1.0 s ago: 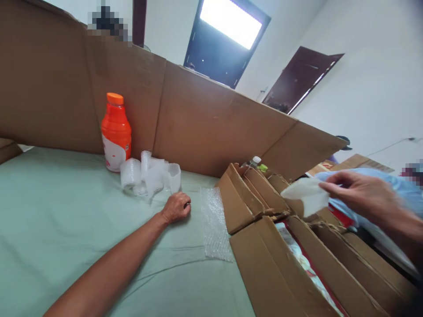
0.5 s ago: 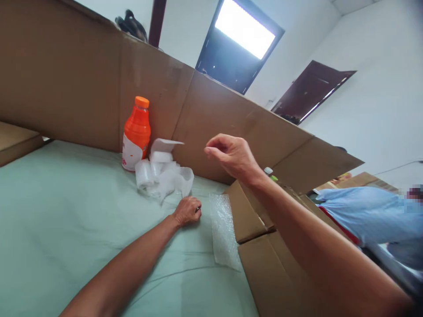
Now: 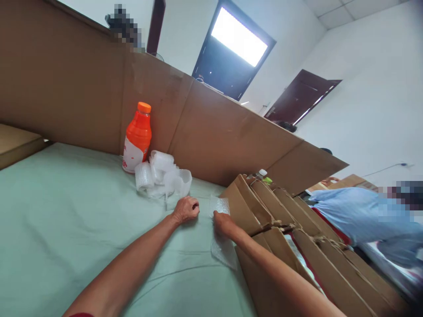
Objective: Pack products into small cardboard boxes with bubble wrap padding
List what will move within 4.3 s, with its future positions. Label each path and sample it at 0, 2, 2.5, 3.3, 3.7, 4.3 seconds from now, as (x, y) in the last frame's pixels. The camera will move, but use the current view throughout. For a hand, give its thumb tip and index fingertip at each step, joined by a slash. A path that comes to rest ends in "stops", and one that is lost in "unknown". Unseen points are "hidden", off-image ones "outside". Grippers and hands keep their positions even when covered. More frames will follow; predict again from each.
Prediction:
folded white bubble wrap strip: hidden (270, 166) (172, 163) (175, 170) stops

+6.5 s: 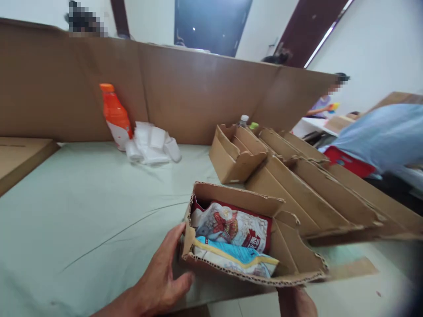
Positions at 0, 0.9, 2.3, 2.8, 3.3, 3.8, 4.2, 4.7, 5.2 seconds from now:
cardboard box with white and blue snack bags: (245, 240) (121, 178) (129, 170) (131, 169) (126, 170) (123, 173) (116, 172) stops
long clear bubble wrap strip: (147, 144) (147, 144) (147, 144) (147, 144) (147, 144) (147, 144) (183, 178) (194, 181) (200, 208)
left hand: (192, 273)/(187, 224) (105, 198)/(94, 194) (102, 196)/(95, 186) (102, 197)/(95, 186) (103, 197)/(95, 189) (104, 199)/(96, 195) (102, 199)/(91, 192) (100, 200)/(87, 188) (101, 201)/(90, 190)
right hand: (282, 266)/(267, 250) (152, 193)/(154, 180) unknown

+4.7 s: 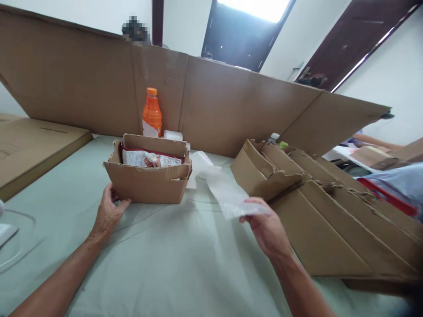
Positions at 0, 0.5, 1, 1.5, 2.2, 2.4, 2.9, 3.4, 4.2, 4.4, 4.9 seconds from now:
long clear bubble wrap strip: (228, 194) (225, 222) (225, 222) (225, 222) (225, 222) (225, 222) (225, 222) (225, 222) (225, 222) (220, 246) (217, 239)
folded white bubble wrap strip: hidden hidden hidden hidden (201, 115) (195, 136) (191, 144) stops
small white bubble wrap piece: (198, 166) (198, 166) (199, 157) (196, 146) (196, 146) hidden hidden hidden hidden hidden hidden
left hand: (131, 197)/(119, 182) (132, 197)/(122, 184) (133, 197)/(124, 186) (133, 198)/(124, 189) (133, 197)/(125, 188) (133, 199)/(124, 190) (133, 198)/(124, 187) (129, 197)/(117, 182) (176, 278)/(192, 263) (179, 300)/(210, 277) (203, 256)/(207, 231)
right hand: (245, 209)/(244, 203) (247, 220)/(242, 209) (205, 158)/(204, 165) (215, 175)/(216, 171) (201, 125)/(198, 120) (180, 137)/(179, 130) (236, 213)/(232, 207) outside/(225, 270) (234, 305)/(224, 287) (236, 306)/(223, 300) (255, 300)/(249, 285)

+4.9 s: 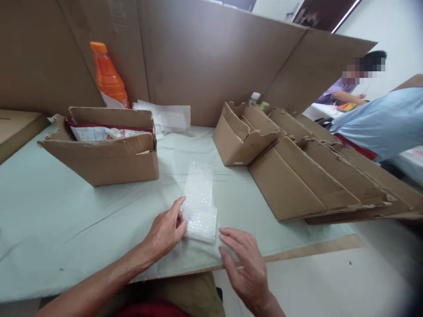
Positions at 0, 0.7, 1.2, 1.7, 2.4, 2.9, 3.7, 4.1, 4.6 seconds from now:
cardboard box with white and blue snack bags: (106, 148) (106, 148) (106, 148) (106, 148) (106, 148) (106, 148) (113, 144) (114, 143) (121, 147)
long clear bubble wrap strip: (200, 204) (196, 206) (195, 209) (192, 208) (179, 209) (171, 229) (110, 128) (100, 145) hidden
left hand: (182, 220)/(186, 198) (181, 228)/(190, 213) (180, 232)/(192, 216) (181, 236)/(192, 215) (167, 223)/(159, 200) (167, 236)/(167, 200) (78, 174)/(78, 161) (71, 172)/(20, 148) (98, 168)/(87, 152)
right hand: (224, 245)/(218, 234) (214, 237)/(207, 229) (207, 231)/(198, 227) (205, 235)/(198, 226) (197, 224)/(191, 215) (186, 234)/(186, 219) (124, 130)/(124, 129) (119, 135)/(117, 133) (150, 162)/(154, 156)

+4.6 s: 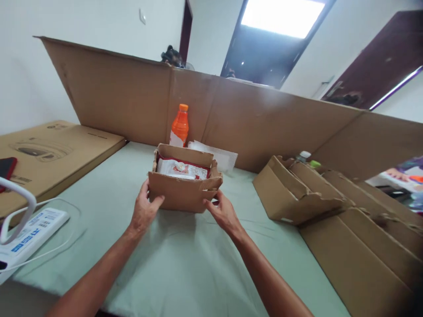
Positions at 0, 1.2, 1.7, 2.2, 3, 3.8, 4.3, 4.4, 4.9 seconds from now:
cardboard box with white and blue snack bags: (184, 180) (178, 202) (166, 182) (99, 129) (115, 128) stops
cardboard box with red snack bags: (294, 191) (294, 191) (294, 191) (294, 191) (294, 191) (294, 191) (286, 193) (287, 195) (264, 239)
left hand: (165, 195)/(158, 178) (148, 235)/(135, 192) (147, 210)/(128, 179) (103, 152)/(63, 134) (118, 159)/(97, 146) (178, 228)/(178, 214) (194, 259)/(199, 239) (193, 258)/(199, 239) (192, 249)/(190, 219)
right hand: (207, 201)/(207, 194) (197, 224)/(197, 215) (184, 196)/(185, 185) (181, 201)/(181, 189) (181, 203)/(179, 192) (187, 245)/(186, 231) (299, 199)/(308, 188) (302, 195)/(306, 193) (370, 309)/(354, 284)

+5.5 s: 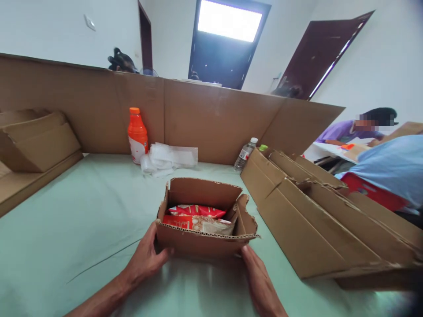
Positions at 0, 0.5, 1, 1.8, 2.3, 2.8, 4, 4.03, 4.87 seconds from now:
cardboard box with red snack bags: (204, 220) (160, 194) (166, 199) (151, 188) (151, 188) (151, 188) (151, 188) (151, 188) (155, 187)
folded white bubble wrap strip: (176, 155) (176, 155) (177, 154) (196, 237) (195, 246) (193, 243) (183, 266) (180, 269) hidden
left hand: (171, 244)/(171, 221) (136, 208)/(131, 202) (135, 213)/(131, 216) (145, 263)/(152, 235) (182, 264)/(186, 241) (176, 281)/(190, 261) (170, 273)/(165, 240) (171, 273)/(165, 239) (118, 203)/(124, 186)
right hand: (244, 246)/(235, 240) (193, 190)/(188, 195) (193, 158)/(195, 161) (208, 309)/(202, 276) (213, 310)/(205, 279) (200, 273)/(188, 270) (194, 276)/(189, 266) (193, 278)/(189, 268) unknown

